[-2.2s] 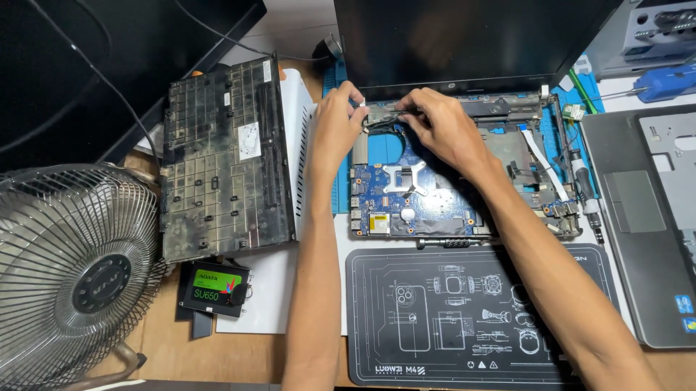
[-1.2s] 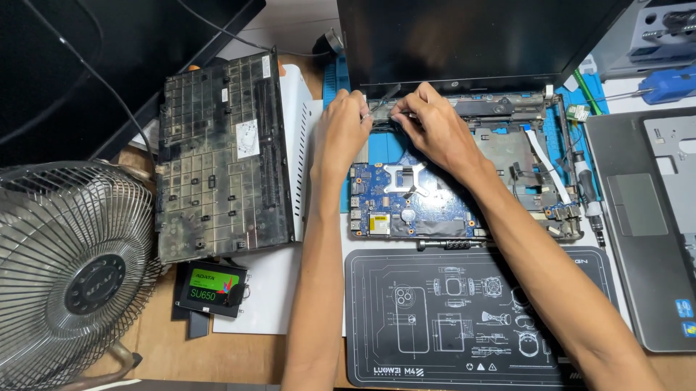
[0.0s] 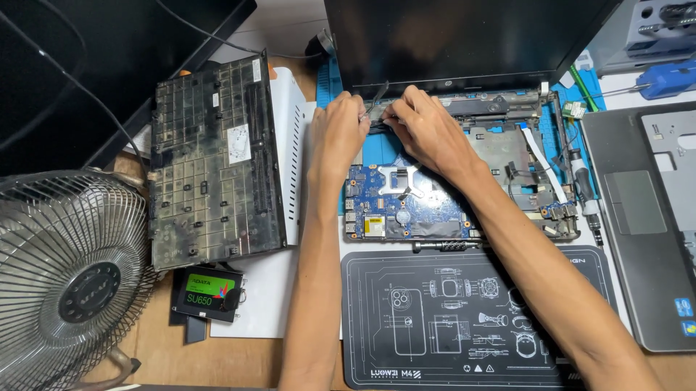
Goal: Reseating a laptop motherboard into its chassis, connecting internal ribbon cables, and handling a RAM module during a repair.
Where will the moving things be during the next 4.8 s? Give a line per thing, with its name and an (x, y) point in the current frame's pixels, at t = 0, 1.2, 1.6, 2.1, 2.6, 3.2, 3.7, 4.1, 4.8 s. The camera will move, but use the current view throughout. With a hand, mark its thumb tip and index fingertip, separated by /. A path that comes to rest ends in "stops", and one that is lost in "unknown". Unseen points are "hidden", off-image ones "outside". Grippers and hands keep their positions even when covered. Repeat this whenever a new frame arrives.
black laptop display cable: (376, 124) (397, 121) (406, 121) (407, 117) (411, 123) (411, 122) (408, 128) stops
left hand: (365, 117)/(359, 126) (382, 129)/(384, 127) (391, 127)/(394, 126) (388, 123)/(394, 121) (397, 129)/(408, 122) (398, 133)/(408, 122) (396, 130)/(409, 123) (400, 129)/(412, 123) (399, 130)/(411, 128)
right hand: (394, 121)/(393, 118) (417, 117)/(411, 116) (427, 124)/(423, 122) (430, 128)/(425, 126) (431, 132)/(432, 129) (431, 134)/(433, 135) (422, 156)/(421, 138) (431, 137)/(424, 131) (437, 130)/(427, 127)

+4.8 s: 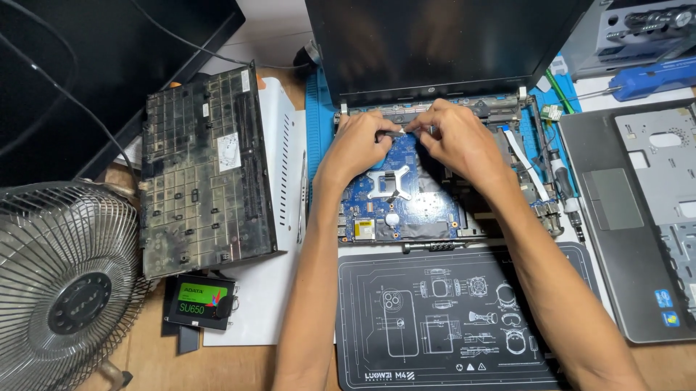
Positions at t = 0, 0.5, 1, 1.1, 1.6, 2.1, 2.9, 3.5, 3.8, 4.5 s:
black laptop display cable: (394, 133) (393, 131) (397, 128) (398, 126) (396, 124) (396, 129) (366, 128) stops
left hand: (386, 136)/(398, 134) (386, 136)/(399, 132) (397, 131)/(396, 134) (398, 131)/(397, 134) (398, 131)/(397, 130) (394, 135)/(397, 131) (335, 116)/(341, 122) (338, 131)/(341, 134) (338, 132)/(341, 129) (334, 129)/(340, 128)
right hand: (422, 134)/(412, 132) (415, 137)/(410, 133) (410, 133)/(411, 130) (408, 133)/(410, 130) (411, 133)/(413, 130) (410, 132)/(410, 130) (399, 132)/(388, 122) (403, 118)/(400, 112) stops

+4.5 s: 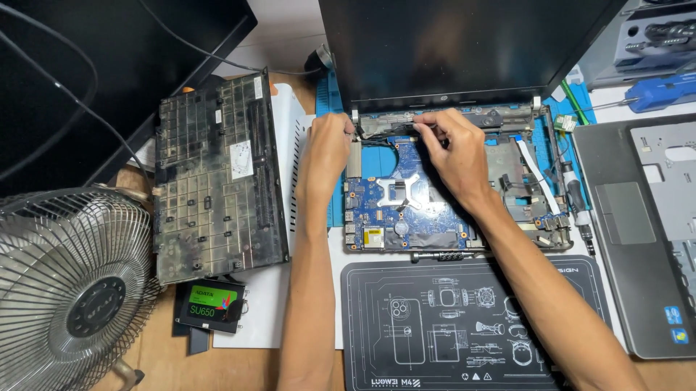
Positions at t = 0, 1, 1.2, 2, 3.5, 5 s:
right hand: (416, 126)/(414, 121) (415, 129)/(411, 123) (414, 129)/(411, 124) (416, 128)/(414, 123) (392, 159)/(385, 147) (394, 159)/(386, 148)

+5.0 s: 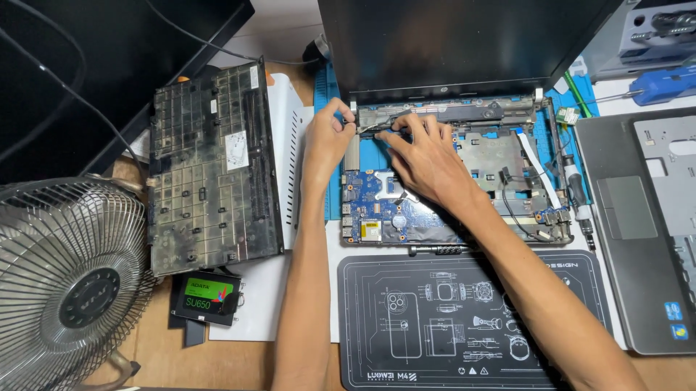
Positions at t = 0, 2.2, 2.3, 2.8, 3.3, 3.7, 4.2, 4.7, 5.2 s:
left hand: (349, 128)/(352, 123) (386, 128)/(394, 134) (361, 143)/(373, 152) (167, 195)/(201, 197) (414, 227)/(368, 245) (450, 226)/(412, 238) (441, 232)/(433, 213) (436, 231)/(427, 208) (434, 228)/(418, 207)
right hand: (393, 151)/(385, 139) outside/(690, 237) (688, 210)/(622, 200) (356, 216)/(341, 202) (557, 134)/(555, 138) (661, 136)/(654, 154) (630, 136)/(613, 133) (569, 132)/(562, 134) (560, 133)/(573, 139)

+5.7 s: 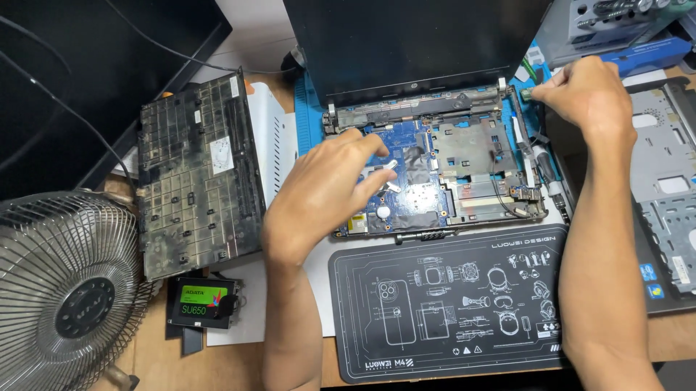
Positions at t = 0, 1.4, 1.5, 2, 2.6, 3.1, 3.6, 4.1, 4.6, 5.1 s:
black tweezers: (557, 76) (368, 104) (365, 102) (350, 98) (359, 94) (374, 71) (363, 110) (363, 111) (361, 115) (363, 106)
left hand: (392, 176)/(382, 157) (349, 137)/(340, 126) (346, 133)/(340, 127) (330, 123)/(330, 119) (335, 123)/(335, 122) (337, 119)/(340, 122) (327, 126)/(332, 107) (334, 124)/(334, 108) stops
right hand: (542, 94)/(549, 107) (362, 111)/(358, 104) (358, 111)/(355, 104) (349, 108)/(347, 104) (357, 102)/(355, 102) (365, 83)/(364, 83) (370, 127)/(369, 117) (370, 124)/(371, 117) (366, 127)/(368, 122) (364, 122)/(368, 116)

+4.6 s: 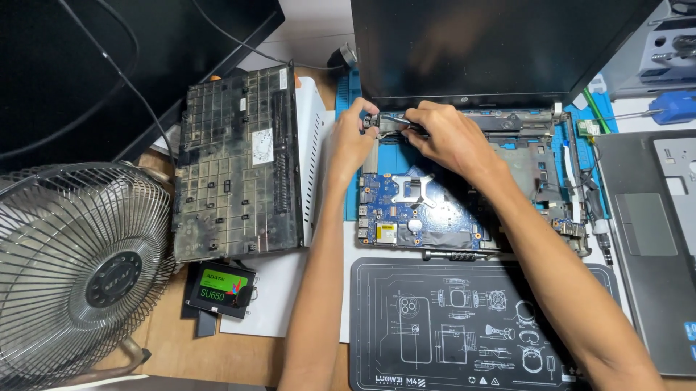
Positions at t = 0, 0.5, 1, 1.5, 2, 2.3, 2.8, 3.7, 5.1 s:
black laptop display cable: (390, 134) (391, 134) (389, 134) (389, 134) (390, 134) (391, 135) (394, 136) (412, 136) (410, 137)
black tweezers: (406, 122) (409, 113) (408, 116) (409, 115) (406, 115) (406, 117) (421, 115) (430, 114) (439, 110)
left hand: (375, 128)/(378, 113) (375, 130)/(380, 114) (373, 130)/(380, 115) (377, 132)/(380, 116) (378, 132)/(378, 122) (381, 133)/(377, 123) (383, 133)/(379, 122) (402, 134)/(400, 138) (402, 133)/(404, 130)
right hand: (409, 135)/(411, 130) (408, 130)/(413, 124) (405, 134)/(411, 130) (405, 133)/(412, 130) (407, 131)/(410, 125) (408, 132)/(410, 127) (415, 126)/(418, 123) (425, 132)/(431, 130) (435, 125)/(437, 129)

